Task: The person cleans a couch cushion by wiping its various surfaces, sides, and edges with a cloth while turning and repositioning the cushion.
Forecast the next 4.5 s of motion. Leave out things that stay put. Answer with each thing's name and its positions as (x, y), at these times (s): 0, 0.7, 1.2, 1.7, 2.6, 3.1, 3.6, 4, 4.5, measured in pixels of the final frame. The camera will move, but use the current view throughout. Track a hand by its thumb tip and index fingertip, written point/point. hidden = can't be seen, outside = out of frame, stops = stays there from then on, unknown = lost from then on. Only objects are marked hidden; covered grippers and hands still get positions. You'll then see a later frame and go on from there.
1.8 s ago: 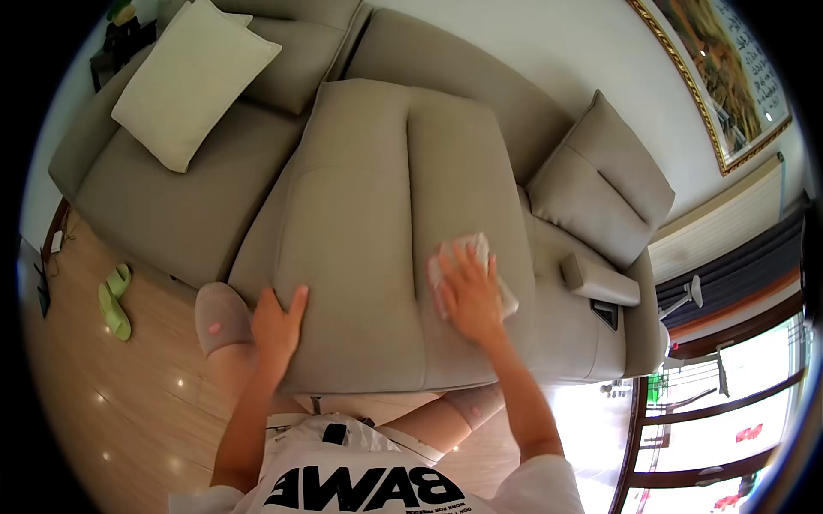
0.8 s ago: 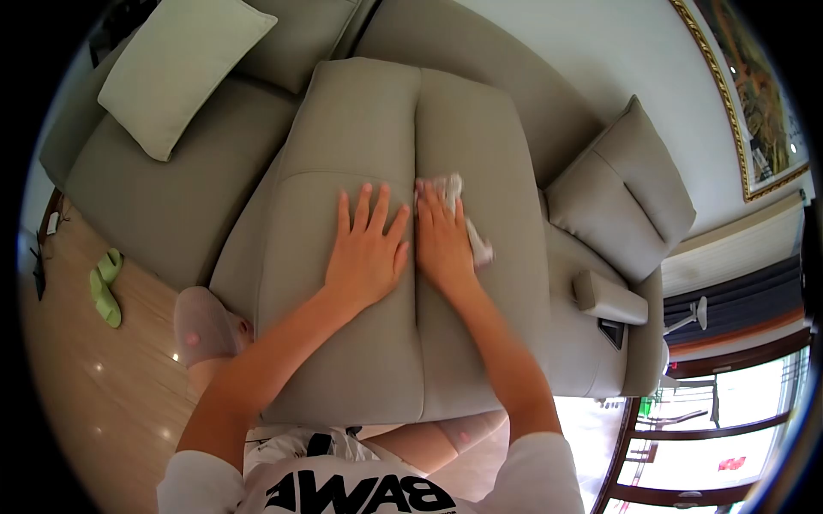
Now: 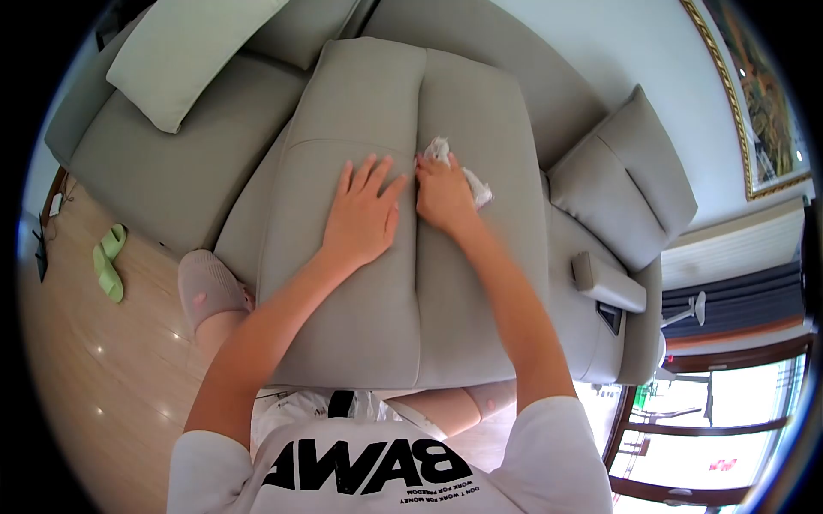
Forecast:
large gray couch cushion: (409, 206) (419, 234) (438, 251) (466, 273) (480, 288) (476, 266) (460, 256) (439, 256) (450, 271)
white cloth with pink trim: (451, 173) (460, 330) (437, 335) (533, 353) (485, 374) (502, 351) (541, 236) (519, 315) (516, 305)
left hand: (392, 204)/(401, 177) (396, 217)/(401, 188) (397, 219)/(401, 187) (449, 292)/(442, 247) (450, 298)/(449, 253) (452, 302)/(448, 257) (450, 298)/(447, 256) (406, 322)/(404, 283) (403, 313)/(405, 263)
right hand: (423, 188)/(421, 167) (435, 344)/(448, 310) (406, 345)/(435, 317) (529, 344)/(553, 347) (463, 365)/(495, 373) (460, 360)/(490, 339) (536, 228)/(545, 220) (521, 318)/(510, 321) (506, 307)/(532, 288)

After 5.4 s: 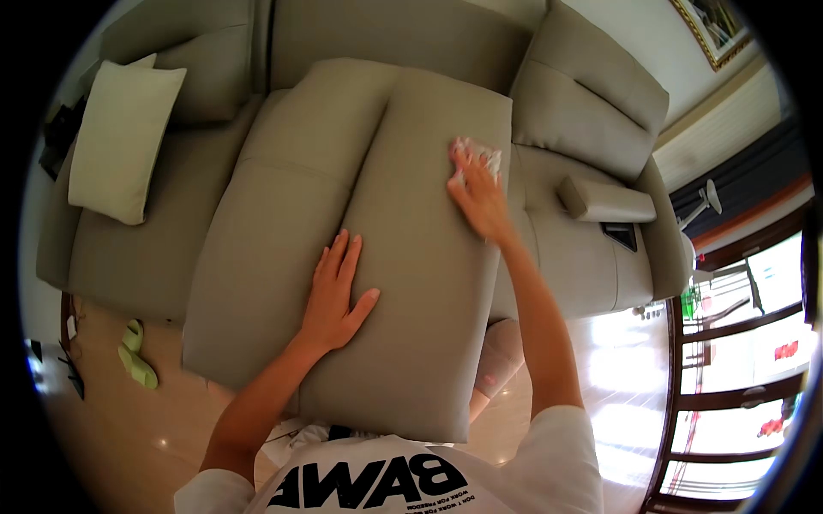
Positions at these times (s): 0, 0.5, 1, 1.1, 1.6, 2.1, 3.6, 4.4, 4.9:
white cloth with pink trim: (476, 164) (402, 314) (410, 141) (407, 149) (335, 353) (249, 332) (291, 302) (294, 254) (310, 157)
left hand: (375, 292)/(357, 239) (361, 292)/(354, 250) (349, 281)/(346, 247) (342, 278)/(339, 246) (294, 317)/(314, 308) (235, 345)/(234, 323) (320, 348)/(324, 305) (322, 300)/(327, 268) (337, 181)/(346, 148)
right hand: (450, 185)/(461, 152) (400, 356)/(383, 326) (385, 156)/(386, 129) (375, 164)/(376, 142) (313, 381)/(321, 375) (261, 297)/(246, 291) (409, 232)/(401, 222) (382, 238)/(377, 230) (371, 195)/(383, 165)

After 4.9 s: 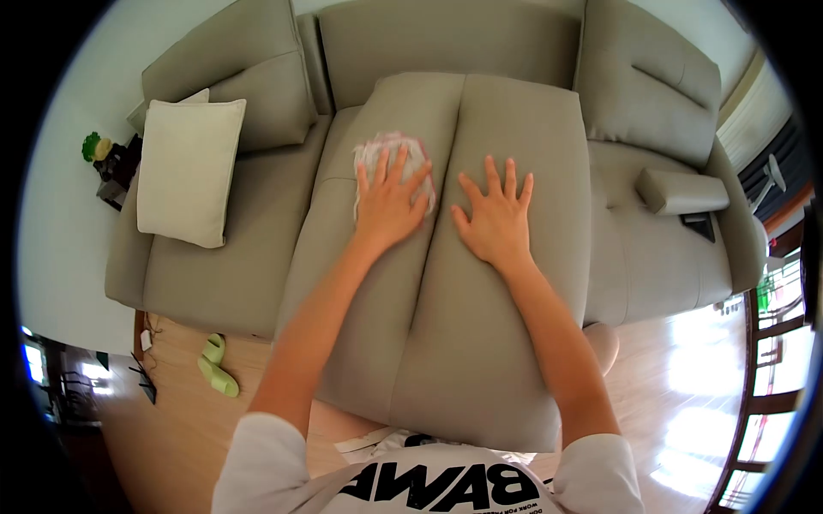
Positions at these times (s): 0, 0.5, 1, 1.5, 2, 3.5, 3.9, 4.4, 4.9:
large gray couch cushion: (440, 238) (439, 247) (439, 239) (439, 255) (438, 255) (441, 267) (442, 252) (442, 241) (440, 249)
white cloth with pink trim: (392, 173) (354, 263) (350, 155) (328, 220) (327, 217) (338, 198) (382, 232) (373, 135) (319, 229)
left hand: (422, 195)/(427, 162) (389, 302)/(391, 259) (379, 156)/(368, 131) (358, 236)/(344, 197) (323, 215)/(325, 198) (372, 200)/(353, 170) (423, 274)/(425, 239) (416, 146)/(395, 114) (317, 216)/(326, 206)
right hand: (459, 207)/(468, 176) (465, 210)/(470, 183) (465, 208)/(469, 180) (464, 209)/(465, 182) (463, 206)/(463, 180) (454, 218)/(455, 195) (454, 220)/(454, 197) (452, 216)/(451, 196) (450, 204)/(449, 183)

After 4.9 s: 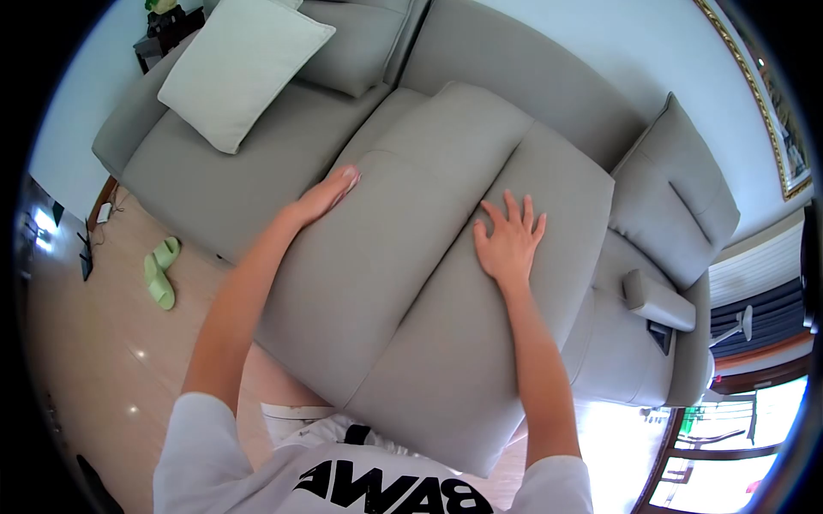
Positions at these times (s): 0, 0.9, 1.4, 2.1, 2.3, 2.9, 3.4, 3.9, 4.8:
large gray couch cushion: (440, 257) (434, 278) (446, 292) (419, 301) (411, 295) (382, 285) (379, 268) (387, 256) (407, 310)
white cloth with pink trim: (345, 185) (356, 281) (399, 310) (326, 301) (328, 363) (251, 333) (284, 252) (314, 229) (257, 329)
left hand: (353, 172)/(360, 167) (383, 331)/(393, 286) (409, 367)/(430, 330) (357, 336)/(360, 297) (354, 401)/(352, 370) (278, 359)/(256, 327) (287, 257)/(296, 225) (328, 257)/(332, 209) (272, 367)/(267, 328)
right hand: (483, 223)/(489, 205) (412, 432)/(430, 395) (453, 380)/(475, 353) (482, 367)/(496, 343) (481, 366)/(495, 340) (364, 322)/(394, 285) (363, 318)/(395, 281) (367, 321)/(398, 282) (364, 325)/(396, 290)

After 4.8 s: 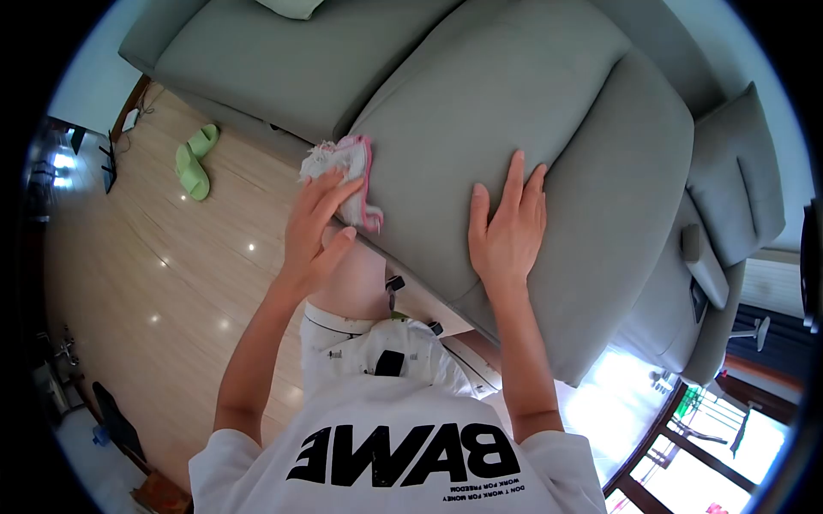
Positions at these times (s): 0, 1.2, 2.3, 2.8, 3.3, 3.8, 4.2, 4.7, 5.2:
large gray couch cushion: (534, 180) (537, 213) (579, 261) (596, 260) (601, 264) (606, 270) (578, 209) (600, 188) (608, 181)
white cloth with pink trim: (343, 182) (506, 283) (555, 324) (555, 314) (588, 326) (546, 299) (614, 320) (518, 248) (594, 130)
left hand: (356, 231)/(357, 182) (476, 310)/(517, 328) (534, 349)/(563, 357) (527, 342)/(569, 332) (565, 367)/(603, 345) (512, 337)/(561, 318) (598, 371)/(631, 339) (505, 295)/(537, 251) (614, 147)/(602, 112)
right hand: (480, 190)/(523, 156) (597, 298)/(623, 278) (609, 356)/(608, 323) (618, 366)/(608, 333) (627, 356)/(617, 319) (620, 360)/(607, 321) (613, 346)/(601, 319) (612, 303)/(641, 288) (602, 275)/(645, 257)

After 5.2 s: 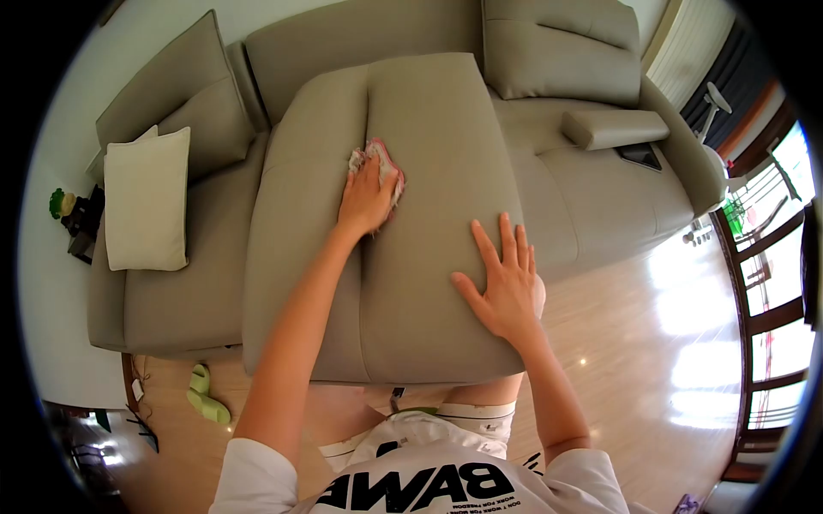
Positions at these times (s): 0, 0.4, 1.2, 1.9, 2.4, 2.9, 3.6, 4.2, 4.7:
large gray couch cushion: (383, 218) (383, 223) (376, 255) (398, 251) (389, 263) (383, 274) (396, 246) (405, 220) (389, 216)
white cloth with pink trim: (375, 177) (393, 279) (427, 318) (445, 319) (422, 368) (409, 420) (435, 334) (436, 324) (485, 153)
left hand: (394, 172)/(373, 154) (425, 311)/(413, 253) (399, 317)/(406, 266) (399, 290)/(393, 250) (407, 297)/(397, 255) (400, 293)/(388, 254) stops
right hand: (457, 278)/(482, 224) (502, 244)/(518, 228) (388, 353)/(424, 298) (448, 307)/(488, 280) (422, 362)/(431, 338) (415, 418)/(406, 408) (427, 334)/(453, 302) (408, 340)/(447, 294) (471, 143)/(504, 138)

